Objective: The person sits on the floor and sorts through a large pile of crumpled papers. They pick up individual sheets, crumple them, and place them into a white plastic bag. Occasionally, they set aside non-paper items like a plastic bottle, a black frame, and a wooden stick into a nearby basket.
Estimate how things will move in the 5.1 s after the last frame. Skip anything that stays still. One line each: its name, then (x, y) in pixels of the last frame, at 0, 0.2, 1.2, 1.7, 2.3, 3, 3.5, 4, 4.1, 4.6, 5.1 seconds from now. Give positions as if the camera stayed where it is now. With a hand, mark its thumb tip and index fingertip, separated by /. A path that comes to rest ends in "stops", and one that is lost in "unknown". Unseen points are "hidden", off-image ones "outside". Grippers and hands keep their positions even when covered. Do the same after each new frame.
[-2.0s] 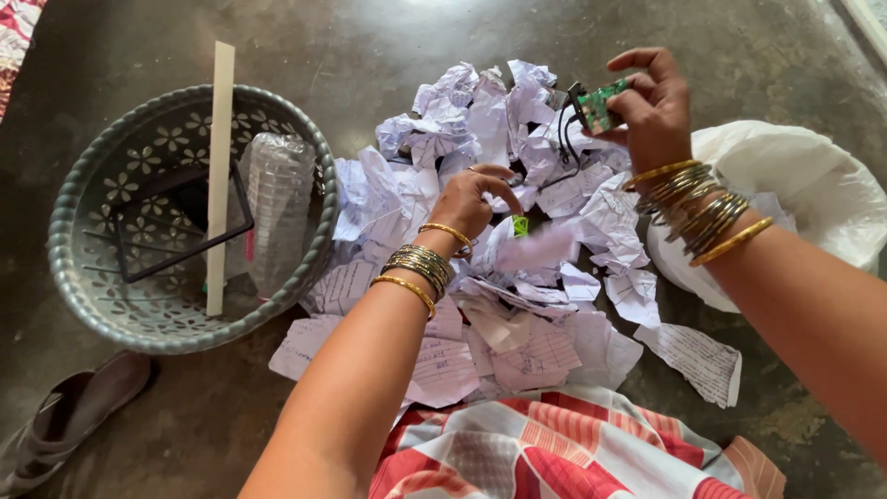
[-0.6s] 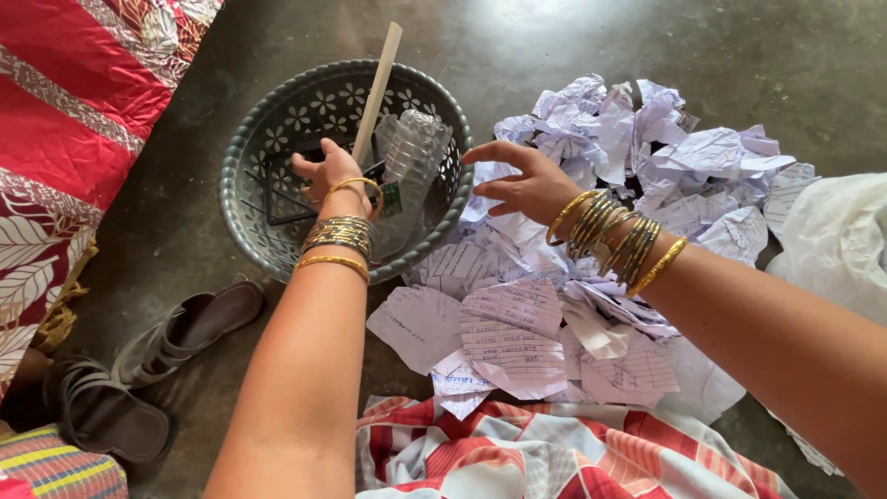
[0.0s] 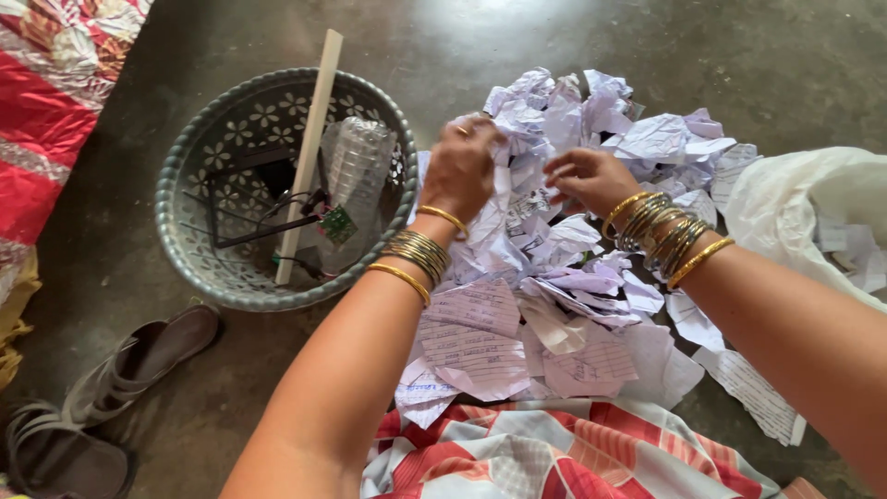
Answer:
lime green plastic piece: hidden hidden (573, 247) (579, 257) (589, 237) (611, 182) (601, 147) (518, 149) (491, 153) (408, 197) (370, 205)
pink round plastic lid: hidden hidden hidden hidden (567, 238) (574, 182) (557, 159) (459, 156) (419, 154) (365, 270) hidden
left hand: (483, 155)/(496, 139) (537, 214)/(557, 211) (556, 256)/(564, 257) (549, 267)/(549, 249) (572, 238)/(555, 228) (568, 179)/(555, 164) (546, 168)/(534, 155) (448, 142)/(442, 142) (403, 141)/(400, 142) (319, 189)/(322, 190) (362, 192)/(358, 192)
right hand: (554, 185)/(546, 177) (581, 226)/(572, 215) (587, 264)/(567, 232) (581, 274)/(573, 243) (596, 236)/(595, 224) (600, 185)/(601, 168) (584, 151)/(582, 130) (514, 149)/(508, 131) (490, 154)/(483, 137) (407, 192)/(408, 178) (417, 187)/(416, 168)

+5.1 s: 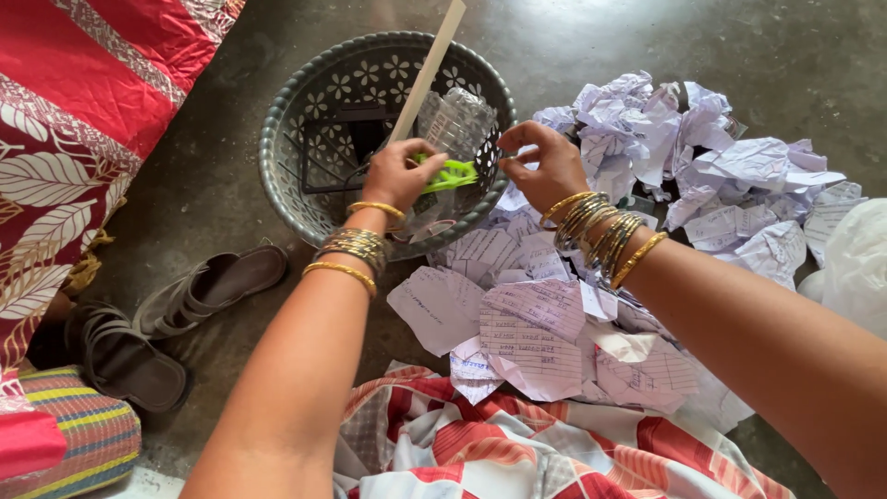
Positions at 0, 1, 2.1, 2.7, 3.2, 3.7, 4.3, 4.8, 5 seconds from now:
lime green plastic piece: (446, 173) (453, 210) stops
white plastic bag: (856, 270) (856, 270) (856, 270) (856, 270) (856, 270) (856, 270) outside outside outside
crumpled white paper: hidden (579, 215) (681, 210) (779, 220) outside hidden hidden hidden hidden
left hand: (444, 159)/(439, 158) (539, 300)/(540, 278) (647, 182)/(642, 164) (783, 232)/(785, 200) (848, 291)/(886, 243) (835, 312)/(863, 265) (842, 276)/(873, 249) (874, 277)/(855, 255) (851, 268)/(821, 243)
right hand: (500, 164)/(503, 145) (595, 255)/(590, 247) (736, 185)/(676, 199) (818, 171)/(774, 190) outside (852, 319)/(831, 297) outside outside outside

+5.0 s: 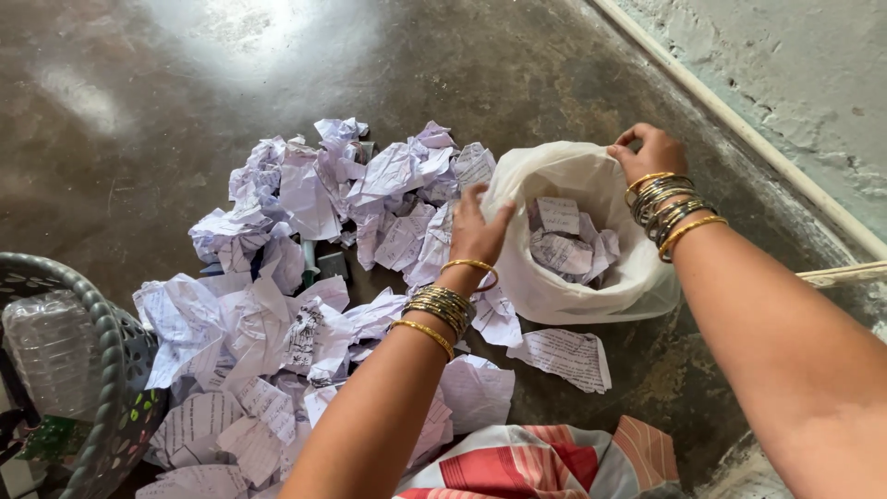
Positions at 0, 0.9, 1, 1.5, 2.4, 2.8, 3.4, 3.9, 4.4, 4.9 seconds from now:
white plastic bag: (579, 231) (562, 238) (563, 227) (555, 199) stops
torn handwritten paper: (564, 358) (564, 358) (564, 358) (564, 358) (473, 296) (437, 234) (476, 213) (596, 181) hidden hidden
left hand: (506, 206)/(482, 195) (467, 203)/(464, 197) (475, 203)/(468, 195) (510, 234)/(478, 194) (449, 265)/(449, 257) (434, 235)/(420, 222) (476, 222)/(480, 207) (515, 237)/(530, 198) (449, 245)/(464, 223) (428, 275)/(421, 254)
right hand: (609, 147)/(618, 145) (634, 173)/(643, 178) (646, 166)/(654, 172) (639, 190)/(641, 197) (459, 277)/(470, 264) (447, 205)/(463, 192) (486, 158)/(480, 181) (625, 97)/(611, 154) (577, 158)/(560, 152) (457, 271)/(447, 261)

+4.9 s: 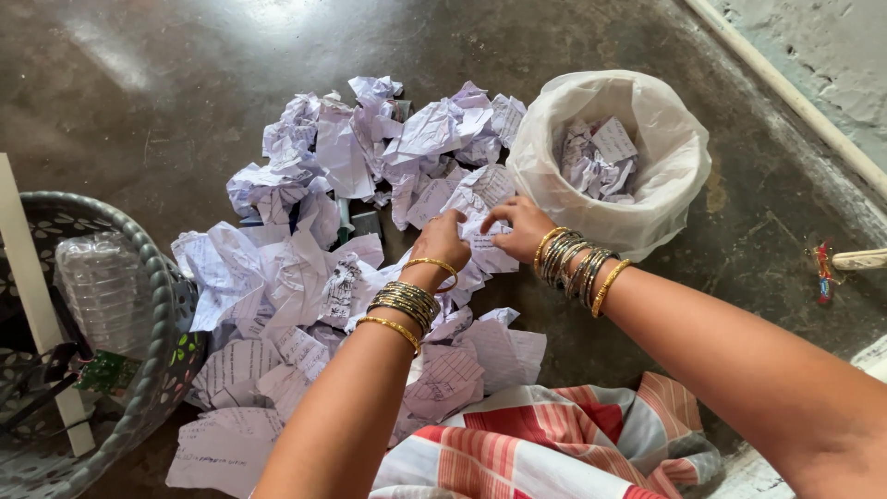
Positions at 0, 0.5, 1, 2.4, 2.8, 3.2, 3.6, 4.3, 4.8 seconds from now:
crumpled white paper scrap: (488, 247) (499, 216) (562, 154) hidden hidden hidden hidden hidden hidden
wrinkled handwritten sheet: (482, 190) (482, 190) (482, 190) (482, 190) (482, 190) (488, 209) (494, 215) (485, 210) (484, 211)
left hand: (464, 241)/(459, 219) (477, 199)/(457, 190) (485, 186)/(492, 193) (467, 241)/(477, 235) (462, 241)/(474, 233) (464, 224)/(473, 220) (466, 221)/(474, 215) (453, 245)/(456, 233) (461, 249)/(461, 232)
right hand: (495, 238)/(485, 228) (491, 206)/(493, 194) (552, 126)/(546, 148) (518, 292)/(488, 287) (505, 267)/(498, 250) (507, 188)/(527, 219) (615, 90)/(606, 105) (479, 266)/(468, 238) (480, 263)/(468, 233)

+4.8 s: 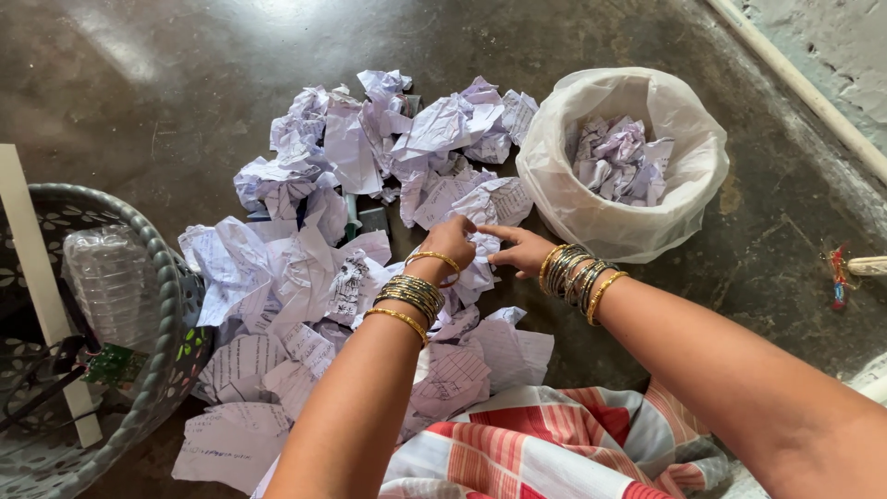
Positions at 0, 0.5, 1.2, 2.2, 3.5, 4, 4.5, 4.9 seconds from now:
wrinkled handwritten sheet: (495, 207) (469, 194) (471, 124) (672, 114) (625, 121) (625, 121) (625, 121) hidden
crumpled lilac paper: hidden hidden hidden hidden (484, 231) (494, 203) (545, 162) (616, 124)
left hand: (471, 245)/(470, 229) (465, 184)/(428, 167) (484, 107)/(486, 113) (554, 165)/(545, 126) (449, 238)/(460, 231) (491, 206)/(480, 189) (559, 157)/(553, 138) (532, 196)/(555, 150)
right hand: (489, 260)/(478, 229) (484, 226)/(479, 208) (500, 134)/(462, 133) (651, 81)/(648, 102) (490, 296)/(478, 259) (492, 173)/(487, 181) (557, 102)/(541, 123) (682, 71)/(681, 77)

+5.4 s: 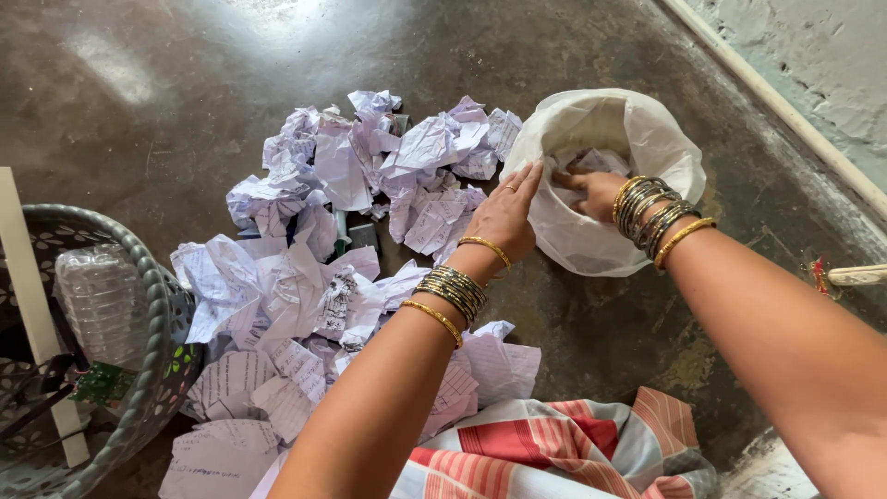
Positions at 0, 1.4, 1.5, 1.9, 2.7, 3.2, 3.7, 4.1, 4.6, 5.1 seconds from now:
lined paper sheet: hidden (452, 159) (465, 162) (474, 155) (661, 123) hidden hidden hidden hidden hidden
bunch of loose paper scraps: (262, 388) (262, 388) (262, 388) (262, 388) (262, 388) (262, 388) (262, 388) (262, 388) (256, 418) (297, 297)
left hand: (515, 221)/(538, 162) (426, 178)/(420, 170) (448, 182)/(446, 173) (487, 174)/(447, 134) (554, 216)/(548, 159) (549, 244)/(545, 173) (478, 239)/(482, 211) (344, 410)/(363, 349) (314, 493)/(241, 404) (377, 353)/(304, 301)
right hand: (568, 205)/(552, 173) (471, 186)/(489, 151) (488, 152)/(492, 145) (495, 122)/(472, 140) (633, 105)/(661, 97) (571, 211)/(563, 182) (571, 188)/(542, 134) (420, 352)/(379, 348) (426, 421)/(381, 442) (449, 327)/(404, 335)

